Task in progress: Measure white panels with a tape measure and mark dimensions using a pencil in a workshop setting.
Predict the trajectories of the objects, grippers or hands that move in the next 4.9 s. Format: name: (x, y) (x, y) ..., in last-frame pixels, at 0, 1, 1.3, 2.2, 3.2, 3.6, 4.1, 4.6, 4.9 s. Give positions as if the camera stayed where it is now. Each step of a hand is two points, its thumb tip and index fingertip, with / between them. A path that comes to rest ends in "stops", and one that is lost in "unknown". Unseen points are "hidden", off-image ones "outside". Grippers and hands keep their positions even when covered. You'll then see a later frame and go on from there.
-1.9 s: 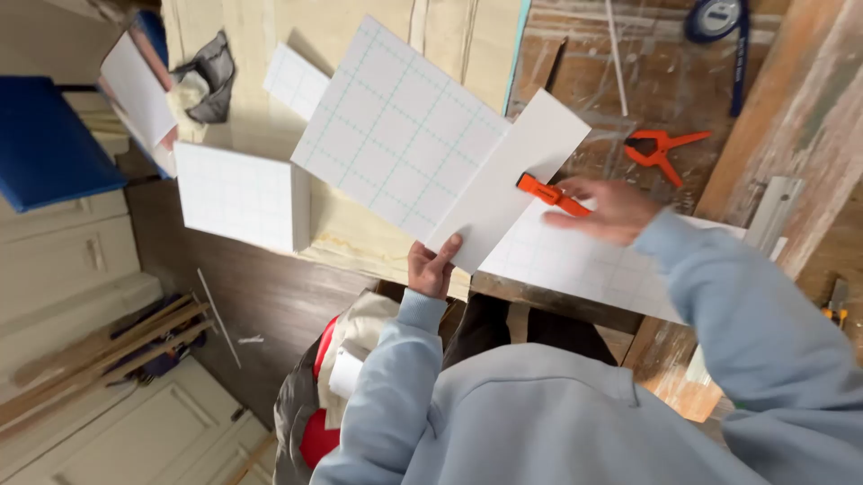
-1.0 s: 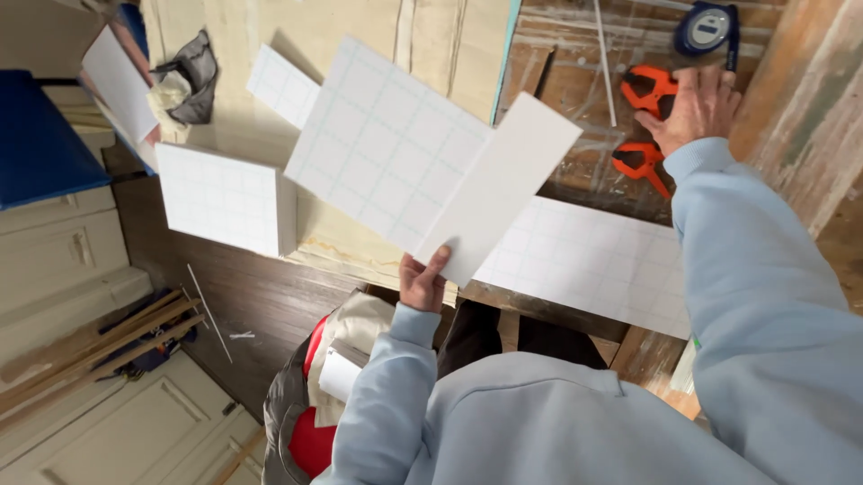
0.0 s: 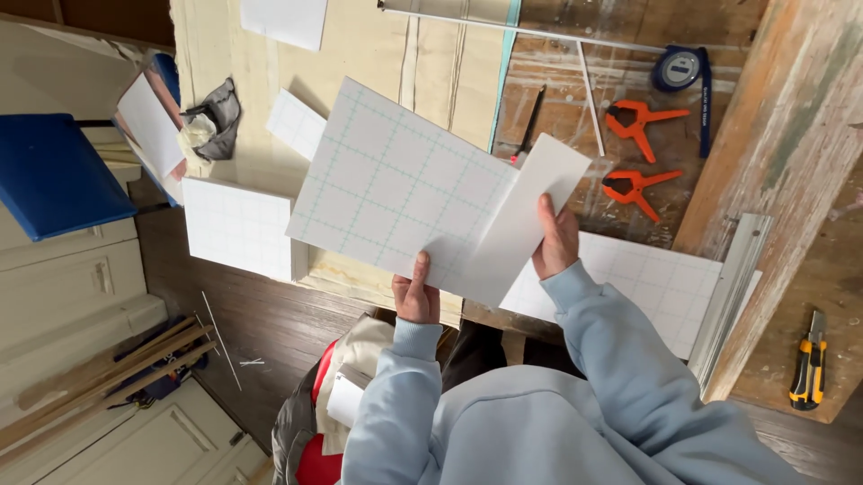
thin bundle of white gridded panels: (398, 186) (447, 221) (471, 237) (334, 280) (319, 312) (307, 321) (275, 341) (271, 351) (280, 348)
plain white offcut strips: (526, 220) (530, 119) stops
left hand: (421, 259)/(424, 251) (427, 282)/(433, 271) (410, 286)/(417, 271) (283, 315)/(213, 291) (278, 370)/(274, 364) (275, 345)/(250, 322) (250, 329)/(238, 316) stops
right hand: (545, 198)/(535, 188) (480, 239)/(477, 184) (487, 262)/(487, 225) (380, 273)/(385, 262) (363, 297)/(362, 281) (357, 296)/(354, 287) (326, 317)/(332, 291) (316, 335)/(318, 307) (335, 323)/(337, 301)

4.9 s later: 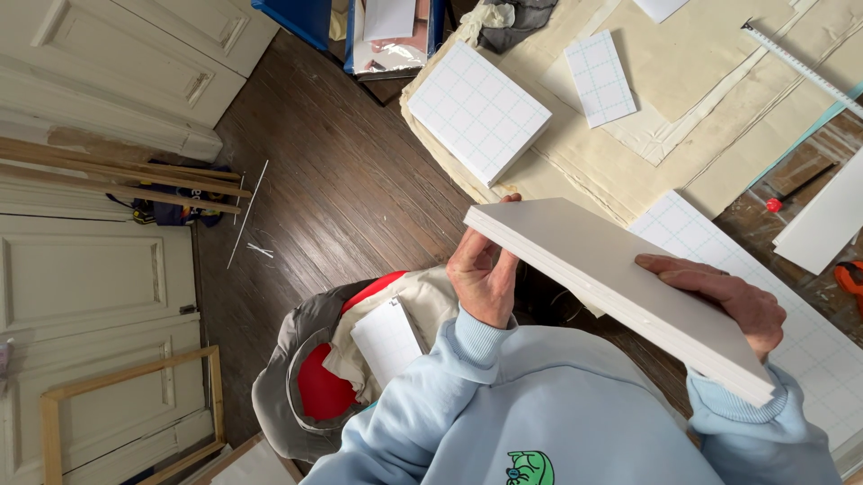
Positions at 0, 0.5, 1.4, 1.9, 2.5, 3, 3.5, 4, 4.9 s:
thin bundle of white gridded panels: (616, 287) (669, 243) (635, 191) (597, 230) (515, 191) (521, 178) hidden hidden hidden
thick stack of white gridded panels: (479, 113) (479, 113) (479, 113) (479, 113) hidden hidden (533, 170) (593, 214) (599, 213)
left hand: (519, 233)/(513, 210) (538, 233)/(525, 209) (627, 147)/(623, 102) (549, 249)/(540, 213) (518, 244)/(486, 237) (475, 193)/(432, 163) (483, 175)/(463, 144) (510, 232)/(503, 178) (529, 201)/(527, 158)
right hand: (665, 298)/(669, 278) (665, 273)/(699, 234) (663, 199)/(631, 192) (628, 232)/(635, 218) (553, 182)/(561, 163) (643, 242)/(648, 241) (567, 225)/(576, 229) (594, 308)/(627, 290) (618, 288)/(662, 274)

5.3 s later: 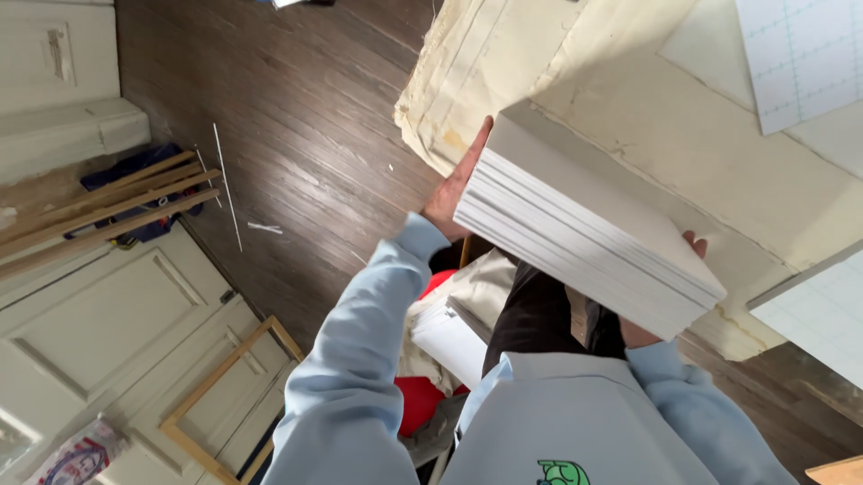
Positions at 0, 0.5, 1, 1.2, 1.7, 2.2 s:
thick stack of white gridded panels: (587, 226) (575, 230) (537, 228) (520, 223) (545, 218) (516, 189)
left hand: (506, 200)/(484, 119) (484, 187)/(487, 129) (481, 207)/(490, 141) (504, 223)/(455, 150) (539, 251)/(526, 221) (494, 214)/(497, 207)
right hand: (694, 264)/(688, 229) (648, 329)/(697, 267) (564, 288)/(600, 219) (584, 277)/(619, 203) (633, 221)/(623, 153) (562, 186)/(561, 148)

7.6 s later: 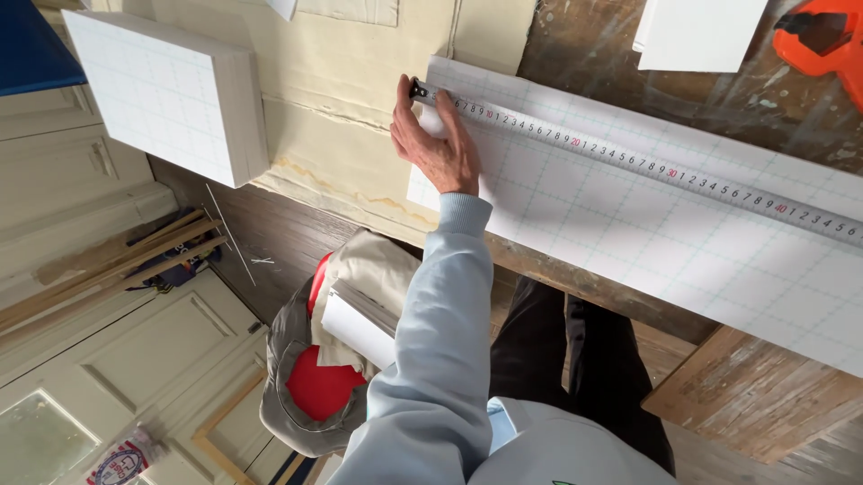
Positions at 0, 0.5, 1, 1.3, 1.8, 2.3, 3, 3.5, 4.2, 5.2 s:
blue tape measure: (647, 167) (660, 169) outside outside outside outside outside outside outside outside
left hand: (441, 95)/(402, 78) (451, 91)/(423, 76) (419, 90)/(400, 72) (422, 81)/(403, 64) (404, 80)/(382, 65) (405, 72)/(374, 52) (430, 78)/(424, 77) (435, 82)/(429, 83) (570, 122)/(559, 129) (594, 128)/(585, 138)

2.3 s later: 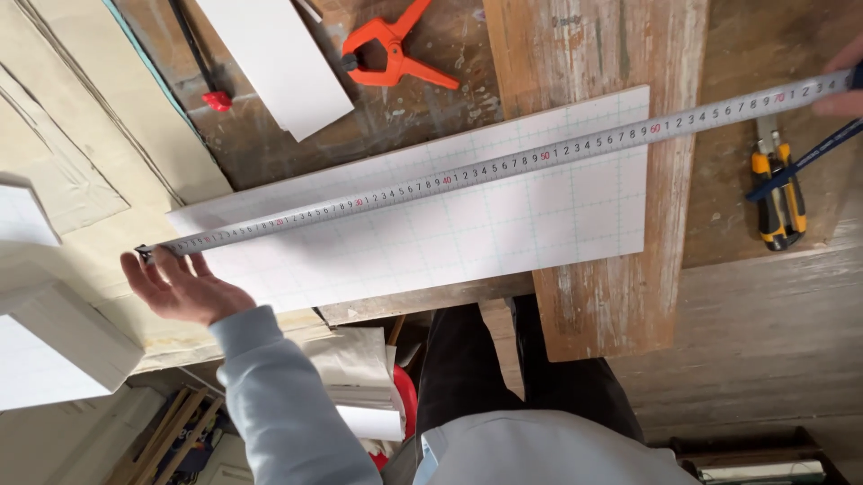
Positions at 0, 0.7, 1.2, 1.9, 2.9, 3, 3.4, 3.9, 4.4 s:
blue tape measure: (855, 78) outside outside (790, 103) (794, 109) (792, 107) (781, 104) (815, 49) (820, 55)
left hand: (148, 258)/(121, 257) (167, 251)/(167, 250) (172, 252)/(173, 252) (272, 220)/(269, 230) (297, 208)/(304, 215) (297, 206)/(307, 215) (299, 201)/(313, 212) (297, 200)/(312, 212) (318, 208)/(306, 233)
right hand: (800, 105)/(802, 83) (814, 136)/(800, 103) (823, 130)/(803, 101) (741, 151)/(731, 108) (763, 126)/(745, 88) (762, 124)/(742, 83) (760, 122)/(737, 80) (665, 141)/(662, 105) (647, 131)/(653, 124)

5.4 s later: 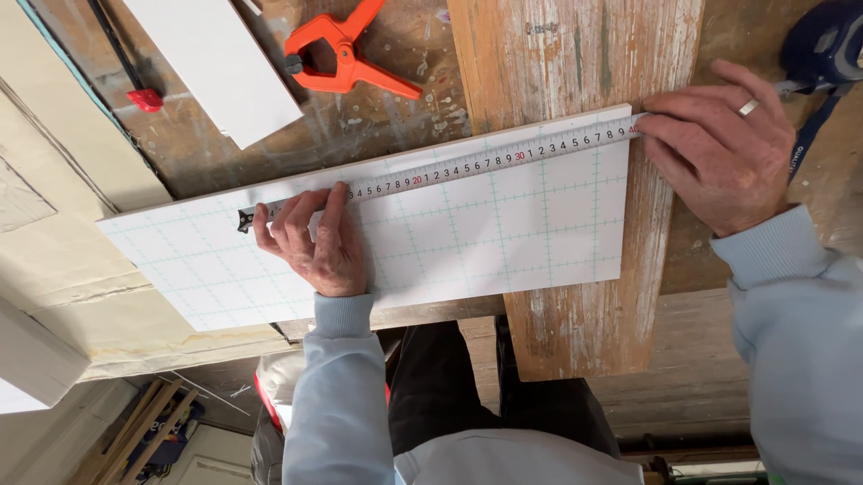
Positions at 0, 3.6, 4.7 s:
blue tape measure: (825, 47) (537, 154) (511, 160)
left hand: (342, 196)/(343, 185) (355, 206)/(356, 181) (362, 202)/(360, 182)
right hand: (645, 131)/(648, 123) (746, 133)/(734, 116) (680, 146)/(675, 131)

